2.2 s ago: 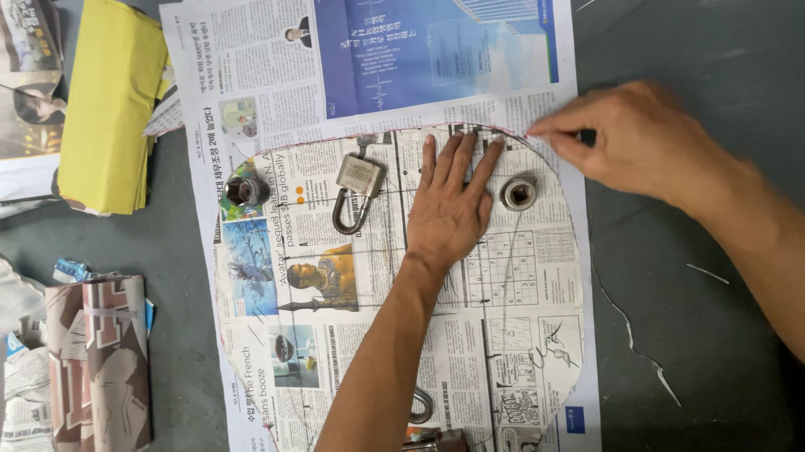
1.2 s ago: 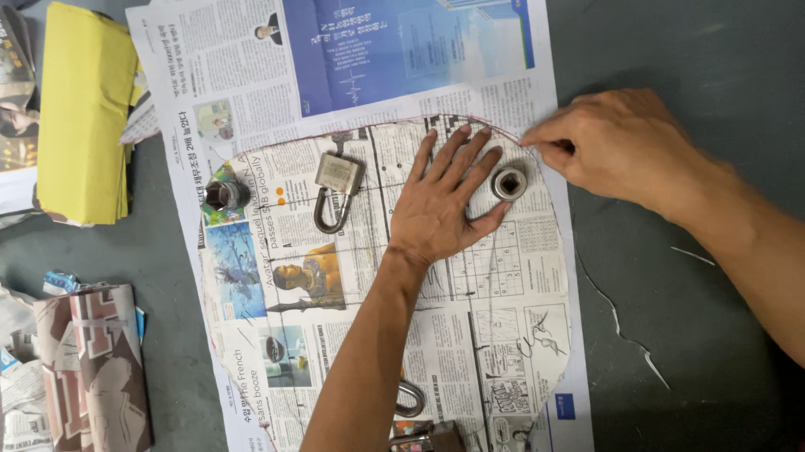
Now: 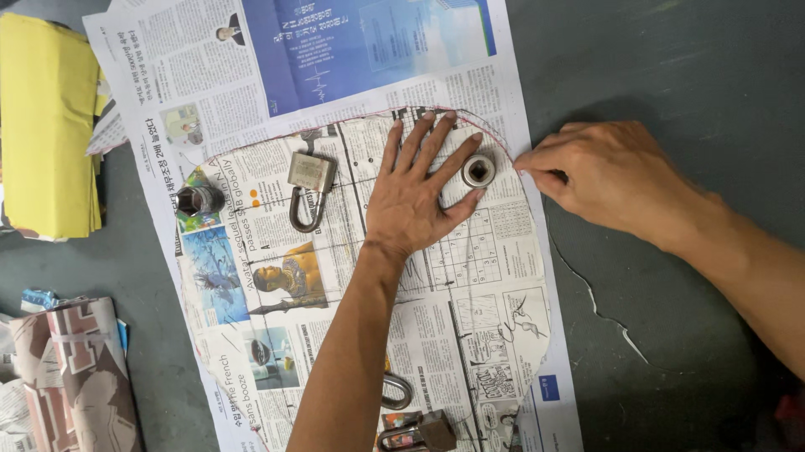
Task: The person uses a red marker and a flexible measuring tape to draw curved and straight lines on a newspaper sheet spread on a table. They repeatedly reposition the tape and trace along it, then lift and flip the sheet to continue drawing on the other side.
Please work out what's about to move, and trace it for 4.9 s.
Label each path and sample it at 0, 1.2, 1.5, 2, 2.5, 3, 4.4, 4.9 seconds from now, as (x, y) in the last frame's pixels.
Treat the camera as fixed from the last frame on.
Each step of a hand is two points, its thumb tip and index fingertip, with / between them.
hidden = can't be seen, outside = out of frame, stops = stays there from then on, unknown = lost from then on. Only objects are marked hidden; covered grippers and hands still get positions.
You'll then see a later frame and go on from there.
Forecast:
red marker: (519, 169) (522, 180) (520, 183) (529, 189) (544, 227) (555, 269) (571, 310) (581, 319)
left hand: (482, 191)/(479, 136) (516, 256)/(517, 209) (519, 257)/(519, 209) (521, 256)/(522, 208) (533, 256)/(524, 203) (537, 256)/(528, 202) (550, 256)/(527, 196) (500, 295)/(493, 251)
right hand: (535, 177)/(523, 168) (542, 192)/(530, 175) (538, 196)/(527, 181) (544, 197)/(537, 184) (556, 239)/(547, 223) (570, 280)/(559, 264) (579, 329)/(571, 310) (592, 336)/(583, 312)

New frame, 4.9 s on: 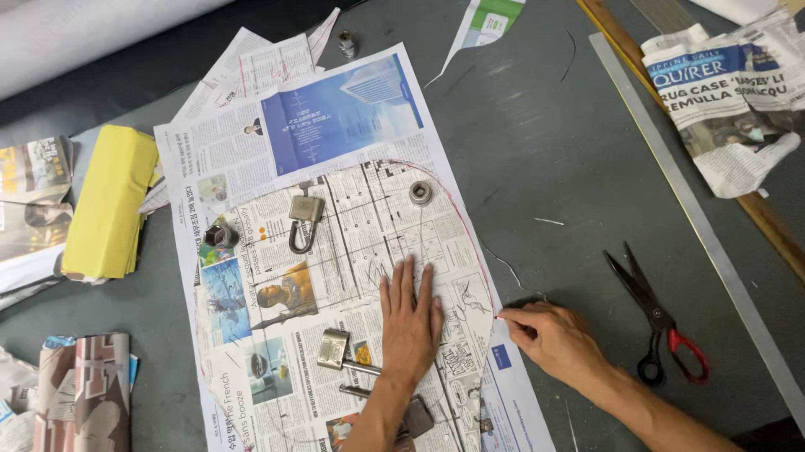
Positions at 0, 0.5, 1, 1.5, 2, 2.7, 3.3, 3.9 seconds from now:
red marker: (502, 316) (494, 311) (493, 316) (488, 360) (481, 402) (477, 439) outside outside
left hand: (438, 300)/(426, 264) (481, 373)/(474, 299) (471, 412)/(474, 304) (471, 410)/(475, 304) (476, 405)/(466, 315) outside/(449, 383) outside/(449, 386) outside/(444, 387)
right hand: (511, 327)/(503, 312) (504, 321)/(497, 307) (505, 329)/(496, 315) (502, 379)/(493, 364) (495, 408)/(484, 393) (493, 451)/(479, 434) outside outside

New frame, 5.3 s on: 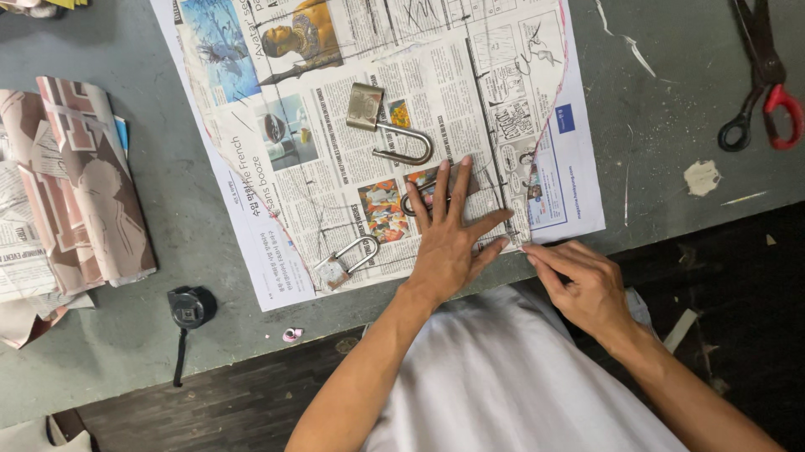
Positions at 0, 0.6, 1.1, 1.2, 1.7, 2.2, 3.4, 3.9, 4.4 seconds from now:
red marker: (526, 250) (524, 243) (529, 245) (527, 241) (533, 248) (570, 202) (631, 49) outside outside
rusty brown padlock: (419, 201) (419, 201) (419, 201) (419, 201) (419, 201) (419, 201) (597, 84) hidden hidden
small silver padlock: (342, 266) (342, 266) (342, 266) (342, 266) (342, 266) (342, 266) (237, 265) hidden hidden
left hand: (509, 243)/(509, 213) (502, 241)/(513, 212) (504, 241)/(514, 211) (504, 241)/(514, 211) (508, 247)/(507, 212) (377, 238)/(360, 209) (252, 272)/(223, 263) outside outside
right hand: (533, 262)/(528, 246) (536, 255)/(528, 238) (538, 254)/(534, 237) (540, 253)/(534, 236) (538, 253)/(536, 238) (566, 210)/(551, 193) (584, 118)/(609, 69) outside outside

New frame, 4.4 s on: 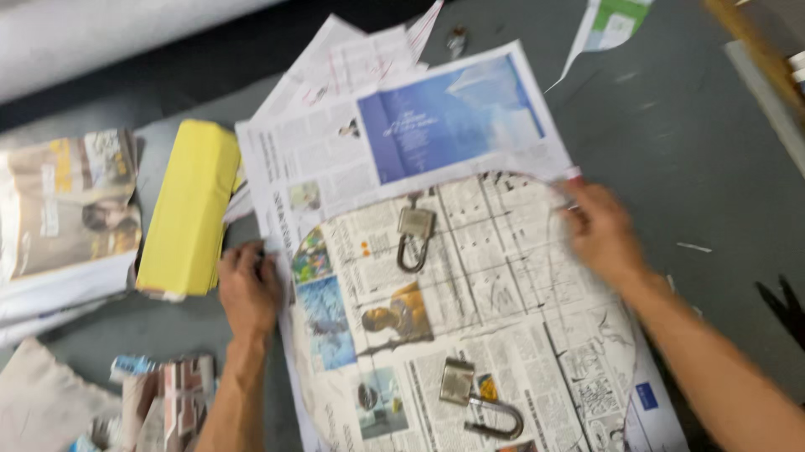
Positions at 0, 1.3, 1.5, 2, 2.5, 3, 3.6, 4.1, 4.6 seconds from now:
red marker: (575, 177) (655, 265) (687, 269) (635, 304) hidden hidden hidden hidden hidden
cut-out newspaper pattern: (465, 336) (465, 336) (465, 336) (465, 336) (465, 336) (465, 336) hidden hidden (620, 299)
closed brass padlock: (415, 234) (290, 181) (293, 215) stops
open brass padlock with long shackle: (474, 395) (640, 291) (664, 287) (747, 448) stops
silver round socket: (569, 205) (634, 205) (634, 205) (634, 205) (634, 205) (634, 205) hidden hidden hidden
dark metal hex socket: (262, 264) (196, 297) stops
left hand: (268, 259)/(262, 242) (307, 221)/(282, 198) (307, 303)/(264, 284) (331, 404)/(282, 382) outside outside outside outside outside
right hand: (564, 213)/(560, 187) (619, 307)/(637, 264) (648, 300)/(671, 268) (584, 337)/(621, 301) (583, 344)/(602, 316) (584, 334)/(603, 306) unknown

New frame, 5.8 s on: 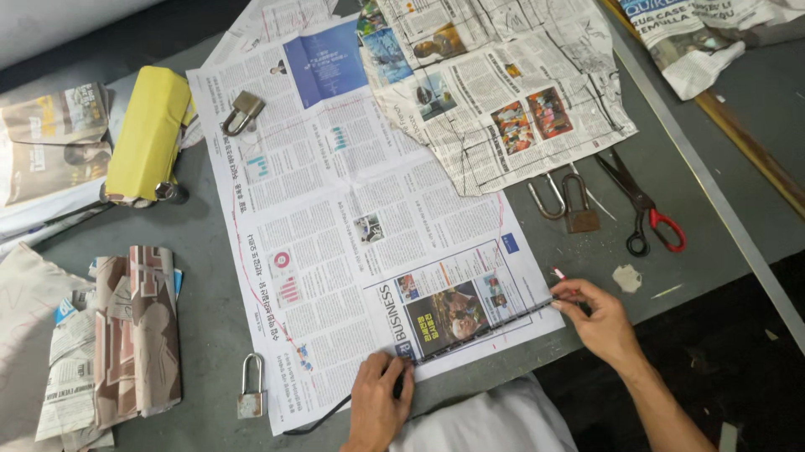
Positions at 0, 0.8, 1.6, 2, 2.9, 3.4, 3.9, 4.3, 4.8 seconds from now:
red marker: (558, 275) (572, 289) (579, 290) (579, 290) (579, 289) (578, 288) (526, 326) (501, 338) (498, 338)
right hand: (555, 303)/(554, 289) (566, 302)/(562, 295) (570, 305)/(567, 296) (569, 305)/(566, 296) (571, 305)/(567, 296) (569, 306)/(565, 294) (532, 340)/(526, 319) (509, 348)/(503, 331) (507, 350)/(501, 334)

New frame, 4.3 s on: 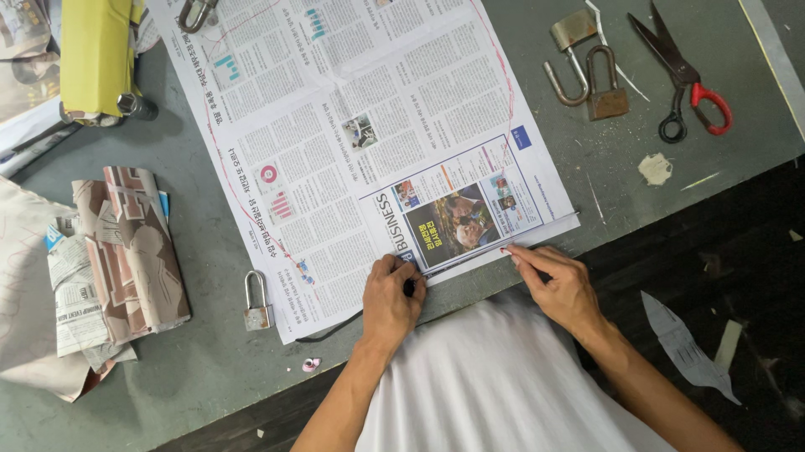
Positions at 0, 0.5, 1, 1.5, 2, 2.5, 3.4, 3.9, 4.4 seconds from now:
red marker: (508, 251) (506, 251) (502, 254) (507, 117) outside hidden hidden hidden outside
black tape measure: (407, 284) (405, 284) (404, 288) (288, 193) (258, 51) (270, 7) (276, 5) stops
left hand: (419, 284)/(418, 277) (417, 285)/(415, 279) (416, 288)/(413, 283) (301, 188)/(296, 185) (271, 46)/(266, 41) (283, 3)/outside stops
right hand: (517, 261)/(511, 243) (515, 263)/(509, 247) (510, 267)/(505, 249) (515, 141)/(499, 123) outside outside outside outside outside

